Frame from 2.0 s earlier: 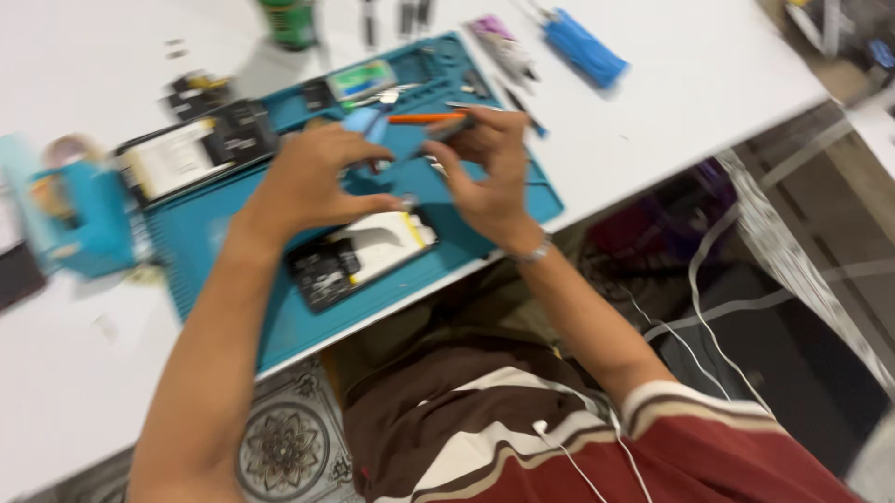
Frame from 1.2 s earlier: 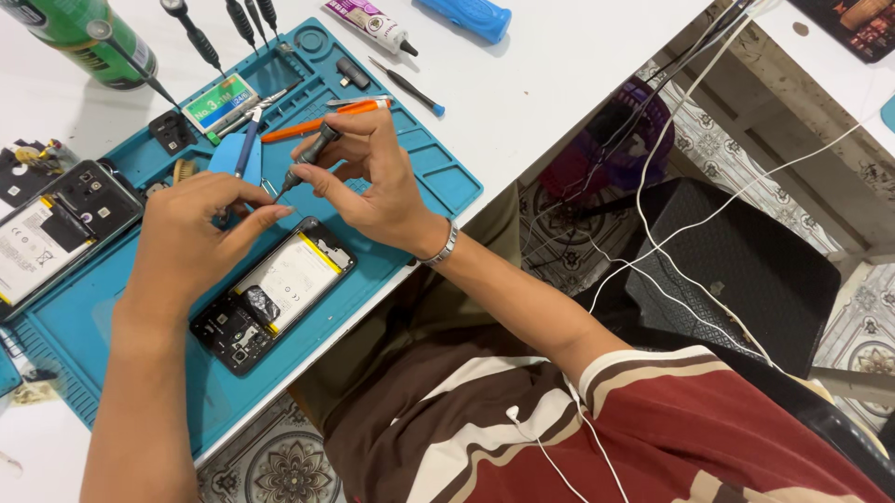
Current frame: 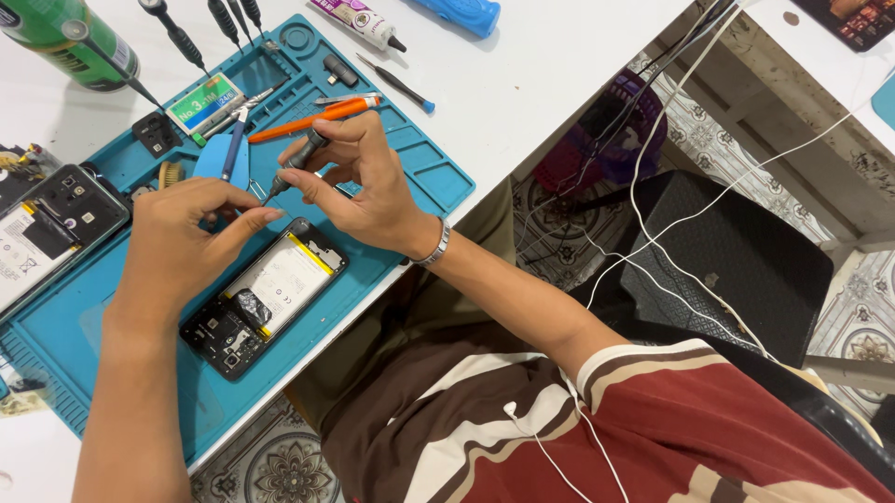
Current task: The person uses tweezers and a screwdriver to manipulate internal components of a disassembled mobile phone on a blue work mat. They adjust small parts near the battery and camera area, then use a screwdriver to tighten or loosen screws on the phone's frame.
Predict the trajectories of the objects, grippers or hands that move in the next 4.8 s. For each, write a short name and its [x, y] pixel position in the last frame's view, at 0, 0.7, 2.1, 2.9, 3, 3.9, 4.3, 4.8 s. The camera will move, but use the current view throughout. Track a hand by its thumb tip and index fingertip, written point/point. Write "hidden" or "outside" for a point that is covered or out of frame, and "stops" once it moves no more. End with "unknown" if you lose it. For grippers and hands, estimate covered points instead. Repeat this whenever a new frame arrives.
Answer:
dark grey precision screwdriver: [296, 159] [294, 167] [290, 162] [293, 167] [294, 164] [290, 162] [291, 160] [263, 187]
left hand: [274, 214]/[258, 204] [270, 216]/[255, 207] [239, 210]/[241, 202] [220, 179]/[245, 204] [220, 178]/[247, 205] [233, 178]/[255, 206] [232, 179]/[255, 204] [164, 179]/[236, 167]
right hand: [293, 181]/[317, 134] [292, 186]/[315, 140] [292, 177]/[319, 138] [296, 181]/[331, 143] [298, 178]/[332, 141] [295, 179]/[329, 140] [293, 176]/[326, 138] [264, 195]/[258, 158]

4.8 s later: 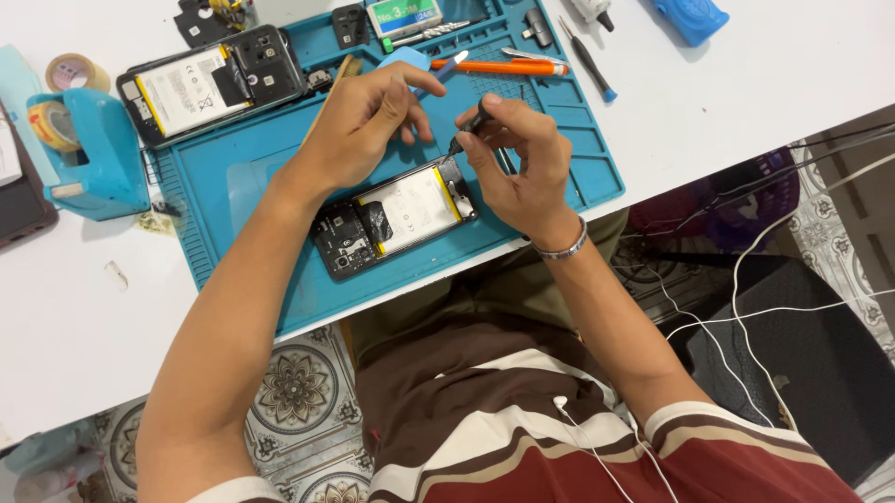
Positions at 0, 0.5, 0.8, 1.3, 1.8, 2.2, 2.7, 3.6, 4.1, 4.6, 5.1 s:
dark grey precision screwdriver: [471, 127] [456, 132] [450, 132] [442, 133] [434, 136] [430, 145] [434, 152] [456, 145] [449, 140] [436, 155] [472, 157]
blue-handled craft knife: [439, 75] [439, 75] [439, 75] [439, 75] [409, 108] [382, 124] [372, 137] [420, 157] stops
left hand: [400, 87]/[440, 97] [385, 84]/[435, 100] [380, 87]/[430, 102] [379, 82]/[432, 99] [343, 60]/[397, 83] [325, 61]/[372, 86] [333, 66]/[372, 89] [332, 54]/[327, 55] [363, 83]/[360, 81] [381, 103]/[376, 97] [409, 135]/[402, 127]
right hand: [463, 135]/[489, 99] [450, 139]/[469, 100] [443, 143]/[458, 101] [451, 135]/[447, 98] [442, 146]/[444, 109] [427, 157]/[434, 117] [416, 160]/[433, 120] [445, 154]/[459, 116] [446, 161]/[452, 110] [428, 172]/[430, 129] [456, 174]/[494, 116]

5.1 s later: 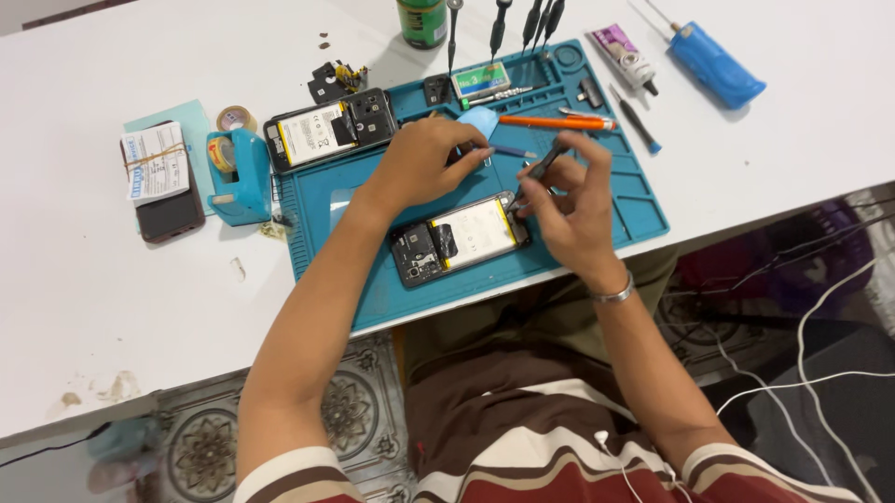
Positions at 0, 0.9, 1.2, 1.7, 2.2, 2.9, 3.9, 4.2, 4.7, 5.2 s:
metal tweezers: [552, 182] [552, 182] [552, 182] [552, 182] [538, 165] [518, 142] stops
left hand: [489, 155]/[482, 150] [502, 153]/[493, 151] [501, 149]/[491, 151] [507, 163]/[510, 149] [520, 164]/[515, 155] [503, 154]/[494, 146] stops
right hand: [524, 185]/[559, 138] [533, 178]/[562, 139] [527, 179]/[545, 137] [517, 188]/[537, 148] [523, 185]/[540, 156] [535, 174]/[551, 148] [540, 172]/[562, 141] [530, 182]/[554, 145] stops

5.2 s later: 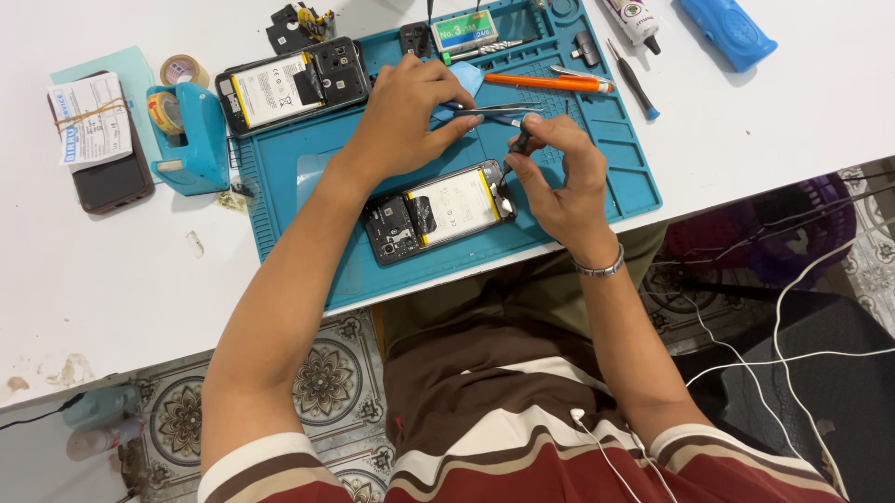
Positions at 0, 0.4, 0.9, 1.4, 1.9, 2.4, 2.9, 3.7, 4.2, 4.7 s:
dark grey precision screwdriver: [519, 145] [516, 154] [515, 154] [507, 160] [497, 166] [502, 161] [505, 159] [521, 149] [550, 176] [548, 174]
right hand: [506, 157]/[526, 119] [509, 161]/[534, 132] [508, 162]/[532, 131] [495, 170]/[517, 139] [491, 178]/[501, 141] [497, 174]/[509, 139] [498, 174]/[514, 138] [504, 161]/[533, 123] [543, 179]/[571, 144] [539, 183]/[564, 147]

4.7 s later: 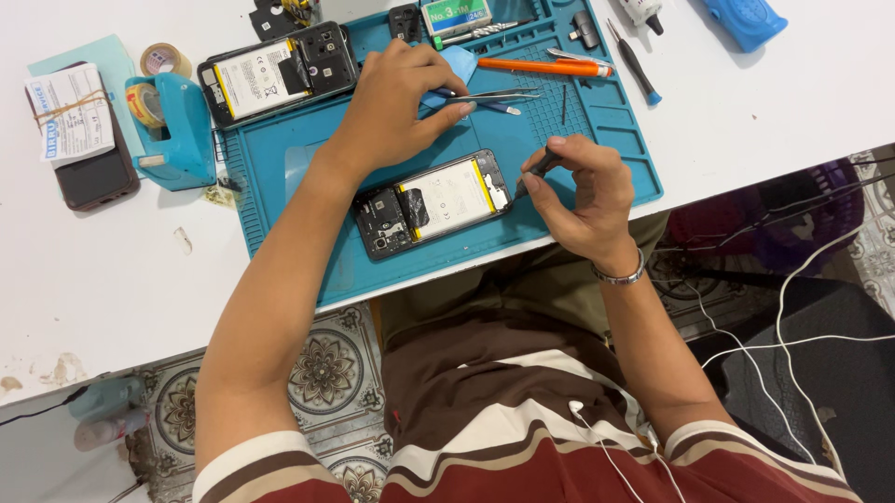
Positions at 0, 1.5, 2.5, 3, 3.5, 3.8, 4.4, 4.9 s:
dark grey precision screwdriver: [537, 169] [529, 175] [519, 172] [520, 175] [518, 176] [520, 172] [531, 154] [506, 161]
metal tweezers: [494, 95] [473, 98] stops
left hand: [469, 112]/[461, 102] [462, 98]/[424, 96] unknown
right hand: [528, 179]/[552, 141] [527, 198]/[545, 151] [515, 189]/[530, 149] [514, 193]/[536, 152] [512, 193]/[533, 151] [514, 189]/[538, 147] [529, 162]/[574, 128] [510, 166]/[552, 135]

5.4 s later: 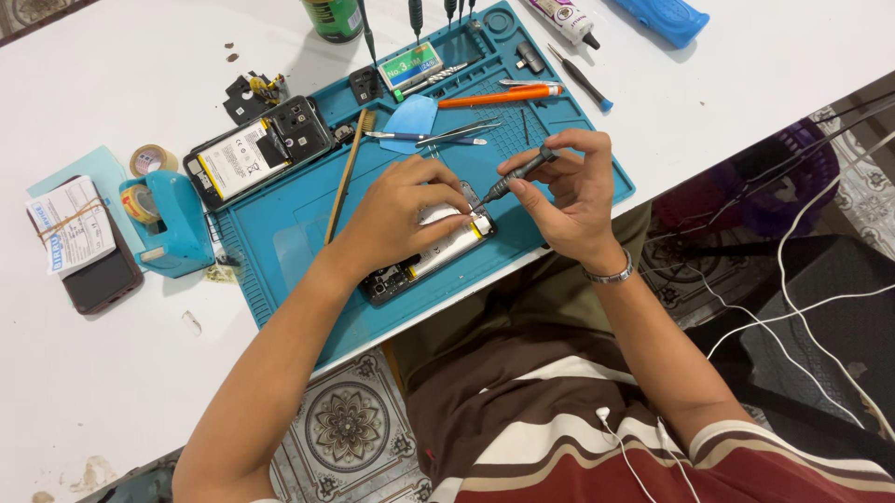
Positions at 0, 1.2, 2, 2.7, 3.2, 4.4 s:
dark grey precision screwdriver: [512, 177] [522, 176] [523, 183] [512, 192] [509, 196] [509, 203]
right hand: [515, 180]/[550, 145] [519, 186]/[553, 150] [515, 192]/[542, 152] [509, 206]/[522, 168] stops

